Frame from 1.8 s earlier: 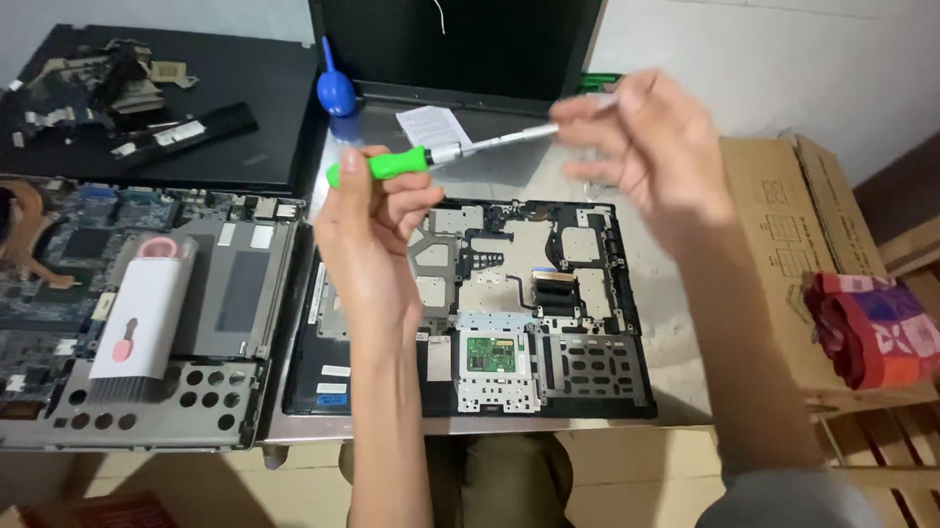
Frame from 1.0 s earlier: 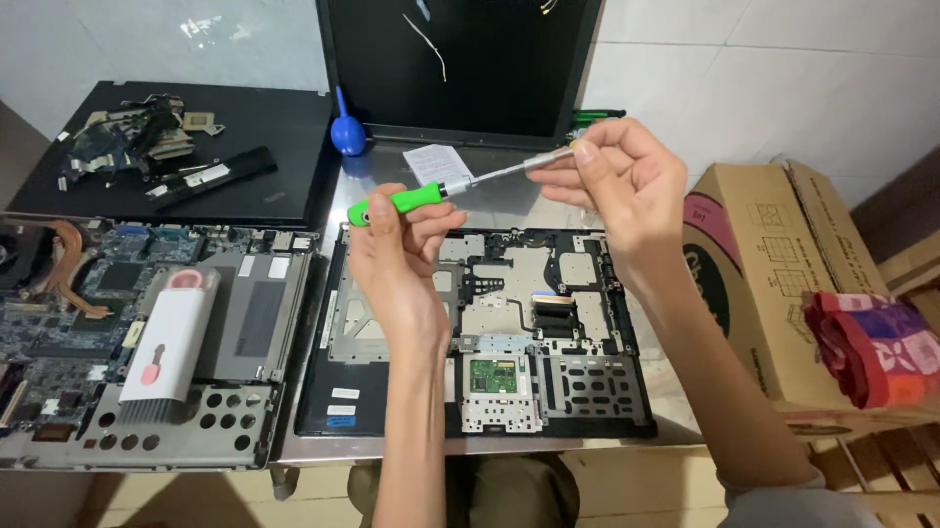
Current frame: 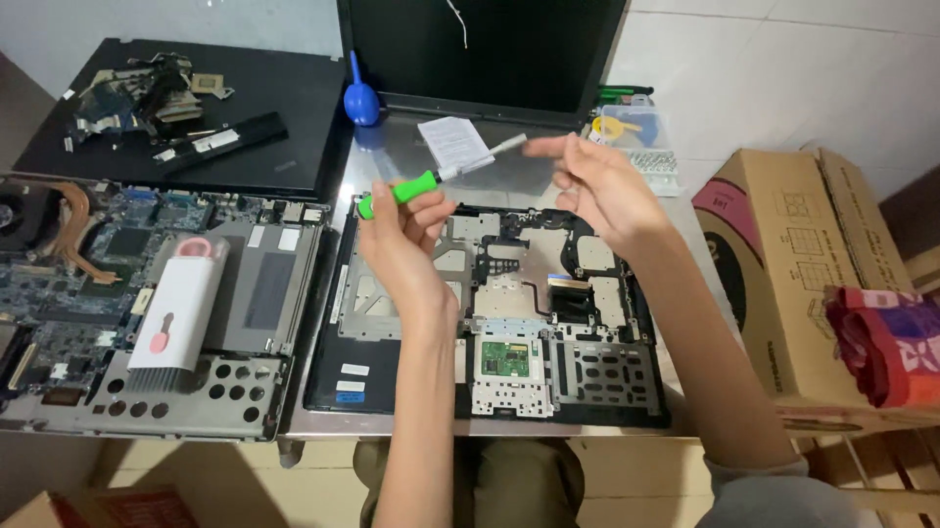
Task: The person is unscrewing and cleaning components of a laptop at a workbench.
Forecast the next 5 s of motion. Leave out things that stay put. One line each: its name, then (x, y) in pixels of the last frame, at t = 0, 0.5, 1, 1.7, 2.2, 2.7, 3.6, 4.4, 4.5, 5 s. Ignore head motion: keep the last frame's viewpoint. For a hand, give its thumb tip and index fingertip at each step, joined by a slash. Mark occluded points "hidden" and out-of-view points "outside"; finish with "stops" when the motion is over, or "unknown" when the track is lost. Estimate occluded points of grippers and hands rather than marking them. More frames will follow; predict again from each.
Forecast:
green-handled screwdriver: (427, 180) (449, 191) (454, 187) (460, 174) (440, 169) (440, 174) (482, 222) (557, 239) stops
clear plastic screwdriver bit case: (643, 161) (643, 161) (643, 161) (643, 161) (640, 155) (643, 168) (624, 158) (622, 185) stops
left hand: (373, 184)/(400, 185) (396, 187)/(422, 191) (400, 186)/(426, 188) (410, 159)/(430, 161) (385, 160)/(411, 162) (382, 162)/(406, 166) (460, 165)/(470, 189) (576, 211)/(551, 196) (576, 212)/(552, 192) (574, 218)/(545, 195)
right hand: (568, 137)/(534, 152) (570, 152)/(561, 143) (573, 141)/(567, 148) (563, 158)/(546, 166) (635, 124)/(651, 78) (657, 187)/(653, 160) (641, 180)/(640, 126) (559, 285)/(551, 281) (558, 284)/(551, 281) (554, 285)/(544, 269)

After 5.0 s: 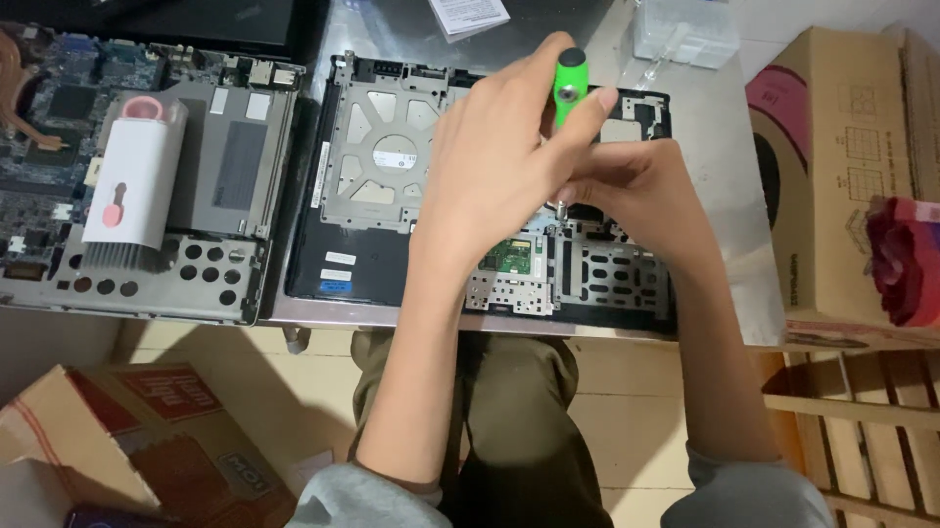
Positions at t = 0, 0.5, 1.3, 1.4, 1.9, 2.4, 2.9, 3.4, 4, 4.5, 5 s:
green-handled screwdriver: (567, 132) (584, 146) (623, 127) (627, 127) (628, 132) (628, 136) (634, 123) (619, 135) stops
left hand: (601, 100)/(563, 69) (610, 87)/(641, 52) (658, 145)/(701, 98) (657, 156)/(683, 117) (689, 96)/(687, 97) (659, 152)/(662, 104) (667, 137)/(675, 90) (657, 142)/(647, 89) (670, 135)/(642, 89) (650, 142)/(658, 85) (649, 149)/(640, 97)
right hand: (564, 196)/(554, 176) (560, 202)/(560, 187) (602, 188)/(589, 160) (595, 197)/(590, 156) (580, 196)/(602, 163) (596, 183)/(613, 154) (579, 182)/(593, 137) (581, 186)/(611, 145) (579, 183)/(635, 140) (576, 180)/(594, 152) (570, 188)/(591, 157)

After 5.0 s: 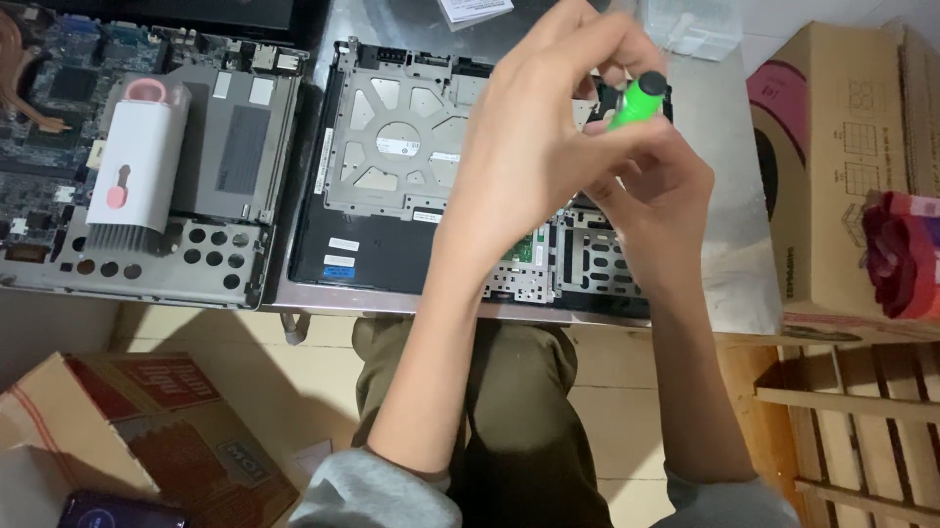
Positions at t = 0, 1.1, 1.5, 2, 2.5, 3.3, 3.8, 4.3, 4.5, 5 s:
green-handled screwdriver: (627, 117) (620, 132) (627, 127) (626, 125) (629, 118) (583, 102) (567, 59) stops
left hand: (657, 136)/(649, 81) (639, 153)/(675, 90) (660, 137)/(673, 68) (668, 135)/(627, 113) (678, 130)/(648, 94) (604, 57)/(611, 10) (552, 0)/outside (565, 9)/outside stops
right hand: (576, 177)/(597, 145) (594, 187)/(599, 152) (579, 185)/(601, 141) (573, 184)/(605, 157) (581, 181)/(610, 135) (593, 202)/(585, 175) (642, 163)/(621, 193) (632, 168)/(628, 192) (647, 168)/(643, 189) (728, 137)/(729, 147)

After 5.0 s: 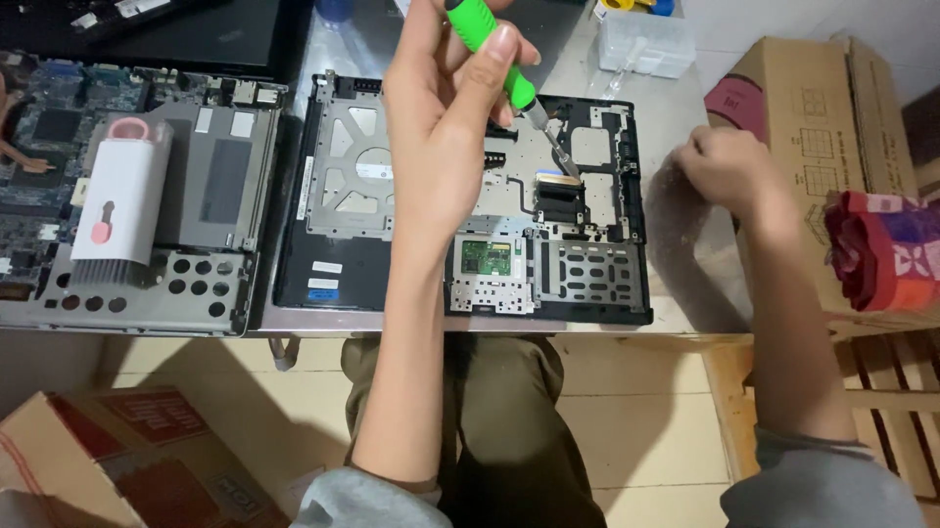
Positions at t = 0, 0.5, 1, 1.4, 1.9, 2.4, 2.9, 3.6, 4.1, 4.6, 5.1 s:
green-handled screwdriver: (520, 91) (453, 120) (440, 110) (447, 111) (457, 155) (464, 156) (435, 156) (440, 135) (459, 133) (430, 133) (437, 126)
left hand: (507, 38)/outside (461, 46)/(471, 40) (449, 78)/(458, 73) (461, 88)/(464, 80) (463, 134)/(492, 123) (496, 144)/(471, 110) (451, 133)/(470, 91) (484, 135)/(471, 95) (478, 138)/(452, 105) (467, 129)/(467, 88) (470, 134)/(452, 87)
right hand: (689, 147)/(692, 156) (607, 148)/(598, 161) (455, 202)/(429, 189) (458, 201)/(439, 192) (457, 211)/(448, 203) (441, 192)/(450, 169) (437, 196)/(427, 167) (442, 177)/(448, 169) (442, 179)/(429, 161) (430, 189)/(438, 145) (436, 178)/(442, 138)

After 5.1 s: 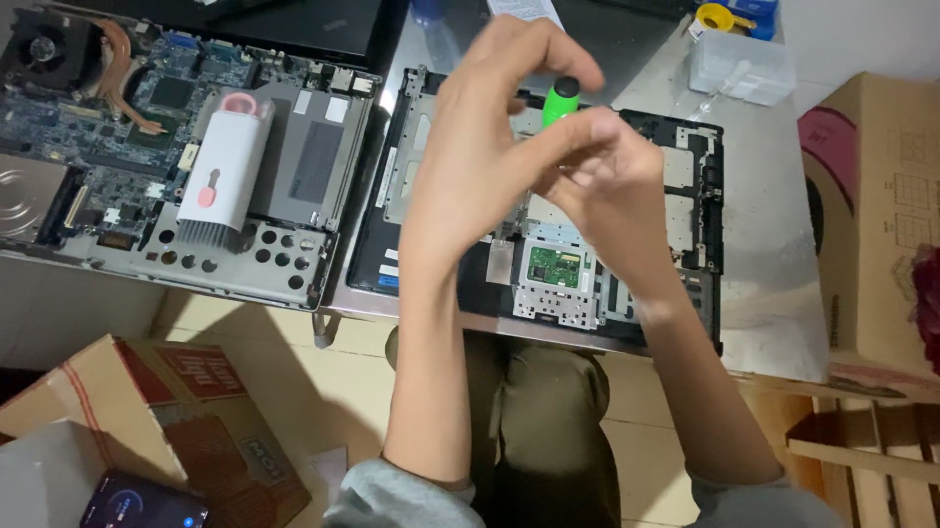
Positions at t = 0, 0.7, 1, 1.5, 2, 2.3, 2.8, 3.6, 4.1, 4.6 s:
green-handled screwdriver: (552, 126) (548, 142) (556, 147) (547, 150) (524, 139) (522, 115) (525, 99) (535, 95) (536, 98) (518, 103)
left hand: (594, 138)/(590, 90) (566, 135)/(611, 54) (581, 125)/(608, 69) (568, 135)/(622, 63) (565, 122)/(557, 60) (539, 61)/(514, 7) (519, 37)/outside (529, 27)/outside (533, 30)/outside (513, 28)/outside
right hand: (532, 177)/(548, 138) (532, 181)/(532, 125) (537, 177)/(539, 117) (539, 182)/(532, 131) (546, 195)/(536, 168) (570, 201)/(551, 199) (599, 177)/(582, 211) (784, 199)/(789, 204) (786, 199)/(789, 192) (565, 314)/(581, 228)

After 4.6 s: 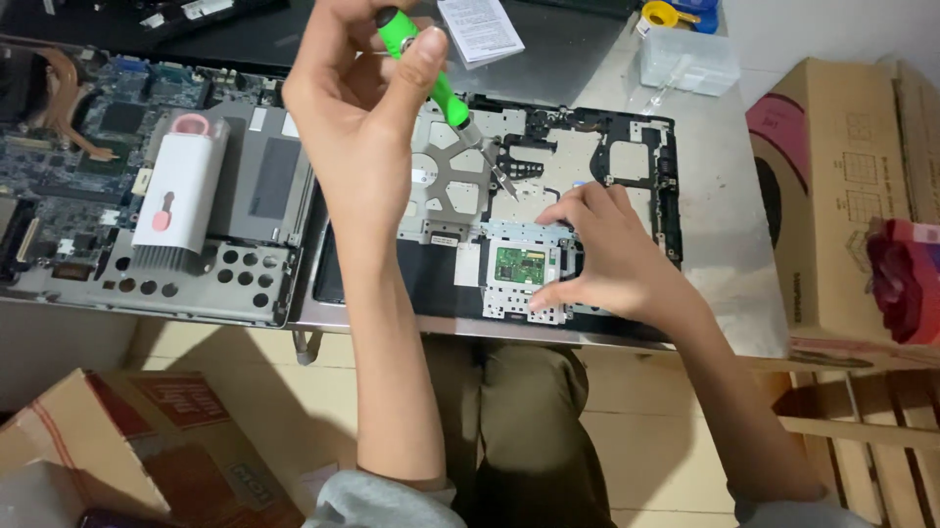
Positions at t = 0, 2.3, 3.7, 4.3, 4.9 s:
green-handled screwdriver: (454, 111) (445, 187) stops
touchpad module with green circuit board and metal bracket: (524, 270) (584, 263) (705, 289) (683, 291) (611, 260)
white and pink cleaning brush: (178, 192) (178, 192) (635, 335) (599, 305) (633, 358)
left hand: (441, 42)/(413, 0) (348, 135)/(290, 95) (722, 401)/(717, 346) (659, 307)/(642, 258) (688, 356)/(663, 293)
right hand: (536, 311)/(545, 226) (648, 206)/(588, 189) (761, 285)/(676, 197) (780, 291)/(702, 209) (704, 299)/(617, 198)

